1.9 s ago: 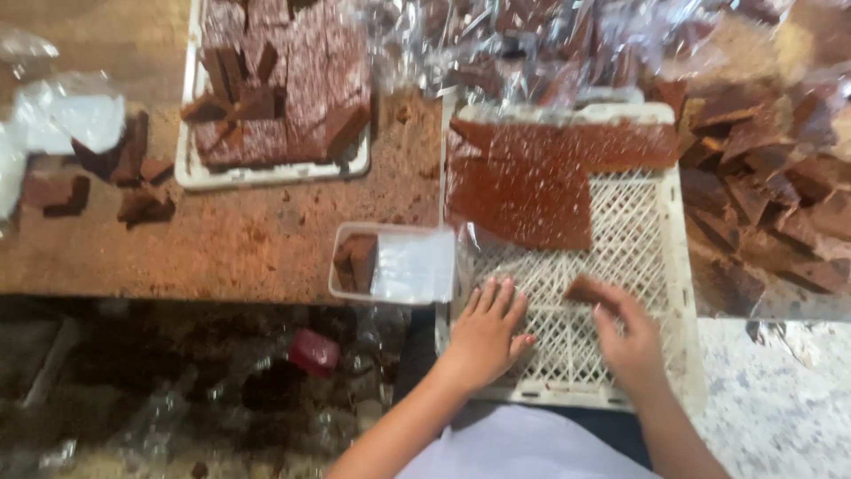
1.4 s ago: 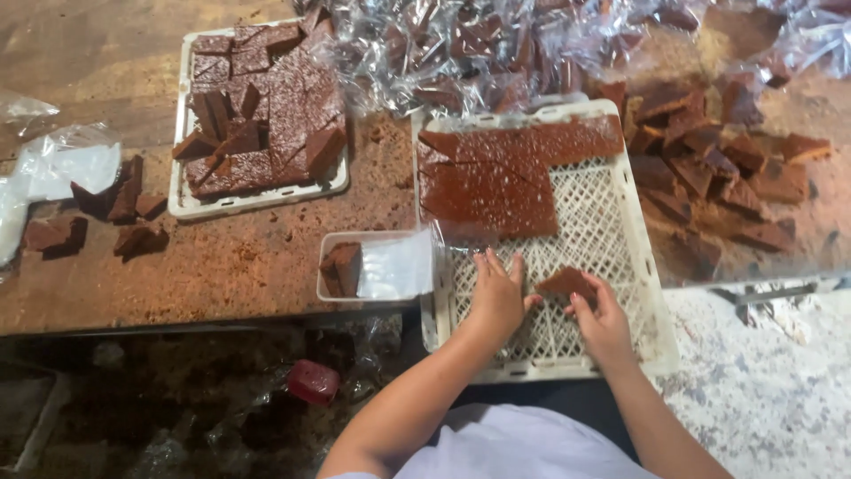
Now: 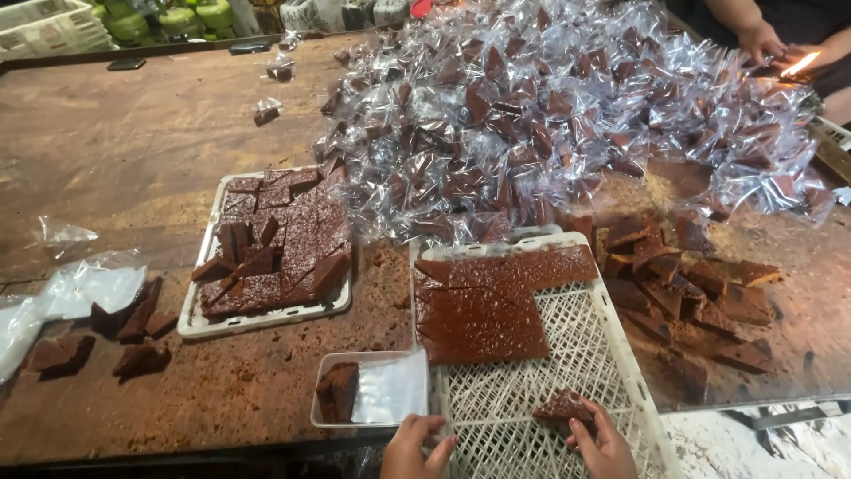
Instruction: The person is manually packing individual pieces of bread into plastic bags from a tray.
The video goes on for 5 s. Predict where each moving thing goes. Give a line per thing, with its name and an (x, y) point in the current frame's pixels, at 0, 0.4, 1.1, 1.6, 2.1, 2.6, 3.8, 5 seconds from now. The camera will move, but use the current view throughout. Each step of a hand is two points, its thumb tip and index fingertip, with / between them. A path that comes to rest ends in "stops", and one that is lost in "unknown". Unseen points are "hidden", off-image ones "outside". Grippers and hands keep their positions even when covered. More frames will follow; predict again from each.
triangular brown bread piece: (564, 408) (566, 405) (525, 325) hidden hidden hidden hidden hidden
triangular brown bread piece: hidden hidden hidden (523, 329) (486, 353) (481, 390) hidden hidden
triangular brown bread piece: hidden hidden hidden (499, 335) (499, 335) (499, 335) (544, 382) (443, 376)
small clear plastic bag: (445, 446) (465, 470) (525, 323) hidden hidden hidden hidden hidden
left hand: (451, 437)/(448, 427) (471, 450)/(474, 444) (424, 404)/(423, 394) (402, 393)/(402, 386) (412, 401)/(427, 369) (459, 395)/(461, 390) (381, 413)/(391, 407) (460, 448)/(475, 399)
right hand: (575, 423)/(578, 404) (576, 421)/(575, 400) (531, 343)/(528, 311) (524, 345)/(529, 335) (514, 382)/(491, 353) (497, 375)/(484, 386) (546, 378)/(546, 373) (471, 411)/(462, 390)

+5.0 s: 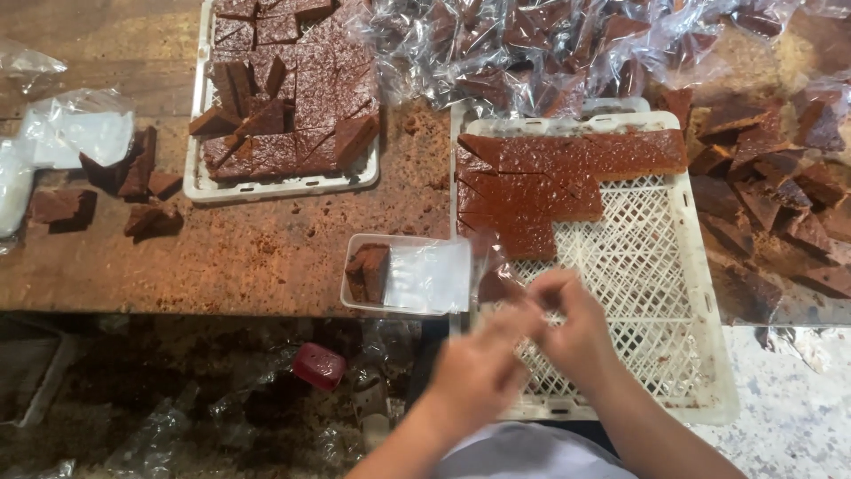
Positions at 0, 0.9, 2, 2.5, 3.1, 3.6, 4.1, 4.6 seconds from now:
triangular brown bread piece: (536, 239) (544, 221) (520, 266) hidden hidden hidden hidden hidden
triangular brown bread piece: hidden hidden hidden (516, 233) (499, 293) hidden hidden hidden
left hand: (513, 356)/(542, 314) (457, 288)/(472, 263) (534, 354)/(563, 316) (460, 286)/(452, 286) (489, 296)/(500, 259) (539, 366)/(549, 336) (534, 362)/(539, 332) (460, 296)/(457, 287)
right hand: (524, 317)/(516, 294) (556, 244)/(561, 235) (537, 314)/(537, 296) (504, 250)/(520, 221) (509, 301)/(496, 285) (439, 209)/(430, 187) (498, 226)/(497, 204) (553, 212)/(545, 173)

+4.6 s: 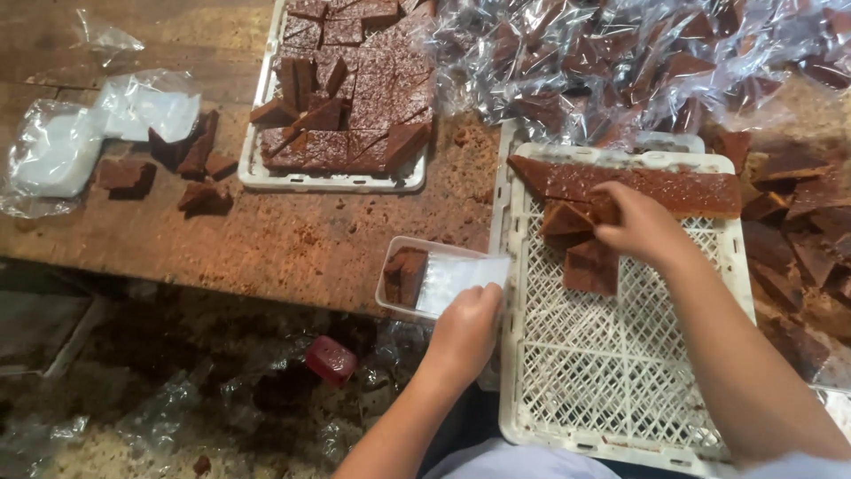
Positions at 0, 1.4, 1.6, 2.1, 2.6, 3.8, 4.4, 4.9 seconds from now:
triangular brown bread piece: (602, 210) (517, 318) (538, 282) hidden hidden hidden hidden hidden
triangular brown bread piece: (564, 220) (564, 220) (564, 220) (568, 219) (521, 268) hidden hidden hidden
triangular brown bread piece: hidden (607, 258) (607, 258) (607, 258) (607, 258) (596, 322) hidden hidden
triangular brown bread piece: hidden hidden hidden hidden hidden (611, 276) (616, 255) (570, 300)
left hand: (495, 314)/(494, 305) (501, 324)/(517, 287) (548, 354)/(574, 324) (493, 306)/(493, 302) (540, 335)/(565, 300) (548, 358)/(571, 336) (487, 302)/(483, 294) (479, 288)/(470, 282)
right hand: (597, 242)/(592, 203) (554, 345)/(529, 325) (551, 321)/(551, 293) (571, 243)/(559, 213) (549, 304)/(538, 279) (588, 311)/(572, 292) (599, 281)/(619, 251) (584, 313)/(578, 292)

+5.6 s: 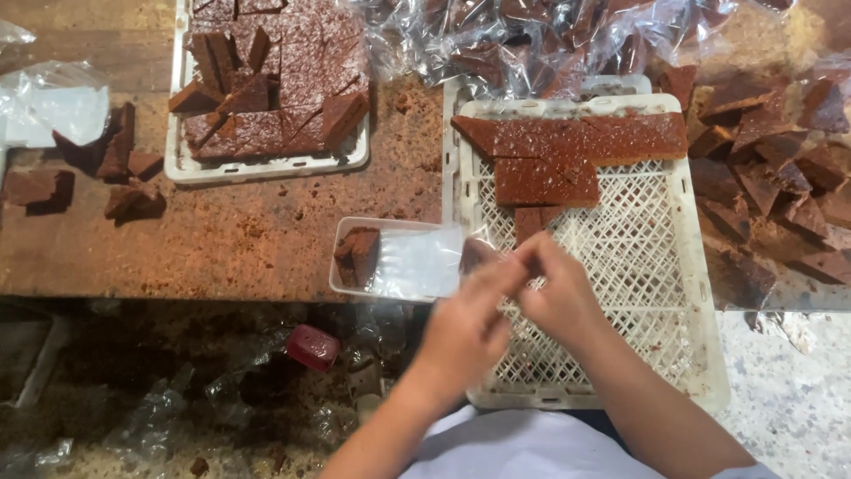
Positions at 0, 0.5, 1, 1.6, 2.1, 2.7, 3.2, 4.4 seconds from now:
triangular brown bread piece: (532, 221) (527, 233) (538, 231) (515, 246) (482, 261) hidden hidden hidden
triangular brown bread piece: hidden hidden (581, 182) (581, 182) (581, 182) (592, 181) (461, 255) (469, 246)
left hand: (504, 318)/(527, 271) (452, 276)/(446, 260) (439, 261)/(416, 254) (436, 268)/(437, 261) (493, 299)/(513, 268) (439, 269)/(441, 261) (453, 274)/(463, 226) (498, 308)/(517, 270)
right hand: (508, 282)/(497, 266) (538, 236)/(509, 221) (551, 259)/(558, 233) (531, 272)/(532, 254) (506, 293)/(497, 276) (581, 174)/(602, 180) (497, 291)/(468, 266) (509, 285)/(496, 257)

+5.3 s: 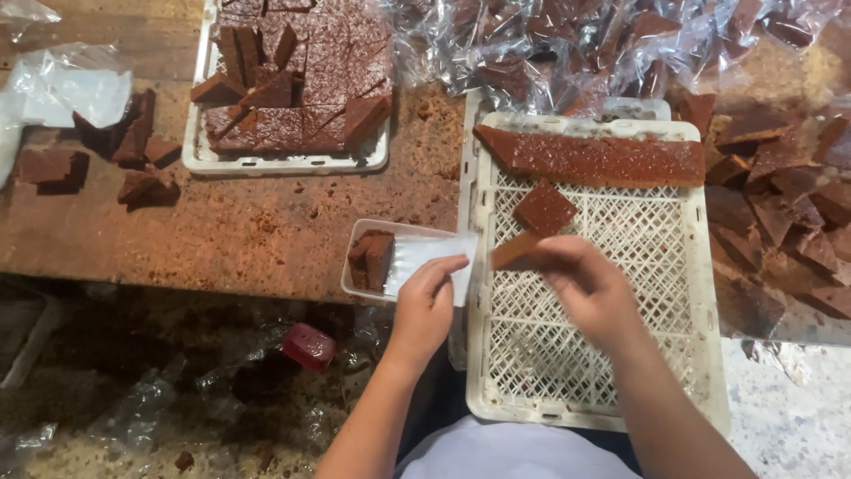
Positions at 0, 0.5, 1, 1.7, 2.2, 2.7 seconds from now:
triangular brown bread piece: (521, 251) (542, 278) (527, 278) (481, 303) (528, 286) hidden
left hand: (449, 279)/(466, 262) (428, 289)/(420, 274) (411, 291)/(415, 280) (454, 313)/(470, 263) (542, 359)/(570, 331) (450, 276)/(429, 220)
right hand: (549, 281)/(541, 252) (554, 299)/(534, 271) (546, 292)/(531, 266) (511, 324)/(482, 310) (545, 297)/(544, 255) (573, 300)/(585, 248)

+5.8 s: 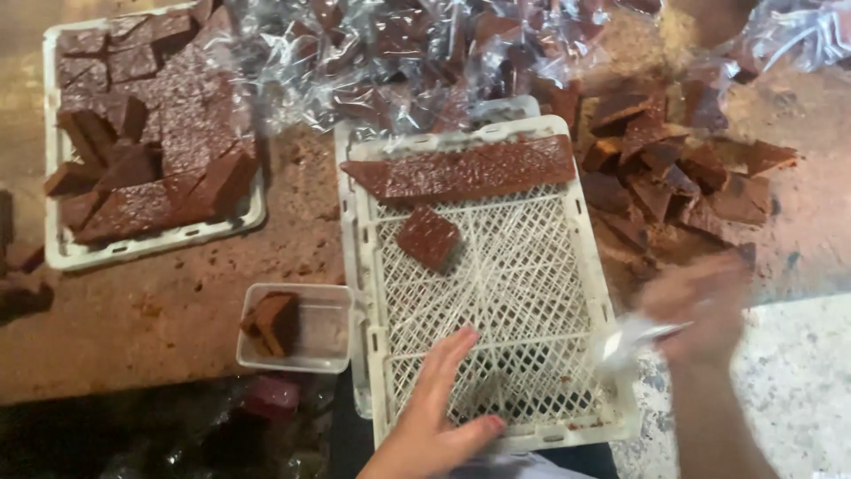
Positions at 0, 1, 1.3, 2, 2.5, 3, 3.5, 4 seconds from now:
clear plastic container: (295, 327) (300, 314) (307, 303) stops
stack of clear plastic bags: (636, 339) (339, 320) (322, 302) stops
triangular brown bread piece: (439, 238) (439, 238) (427, 233) (484, 280) (472, 298) (473, 299) (341, 322) hidden
triangular brown bread piece: (415, 238) (415, 238) (393, 245) (379, 327) stops
left hand: (494, 412)/(475, 334) (294, 333)/(273, 312) (340, 325)/(335, 333) (347, 302)/(344, 302) (335, 310)/(330, 298) (348, 308)/(343, 308) (354, 336)/(361, 288) (354, 313)/(352, 310)
right hand: (716, 283)/(724, 296) (392, 312)/(394, 304) (404, 258)/(432, 217) (475, 296)/(492, 266) (468, 309)/(474, 288) (473, 310)/(474, 289) (395, 344)/(356, 323) (440, 292)/(433, 257)

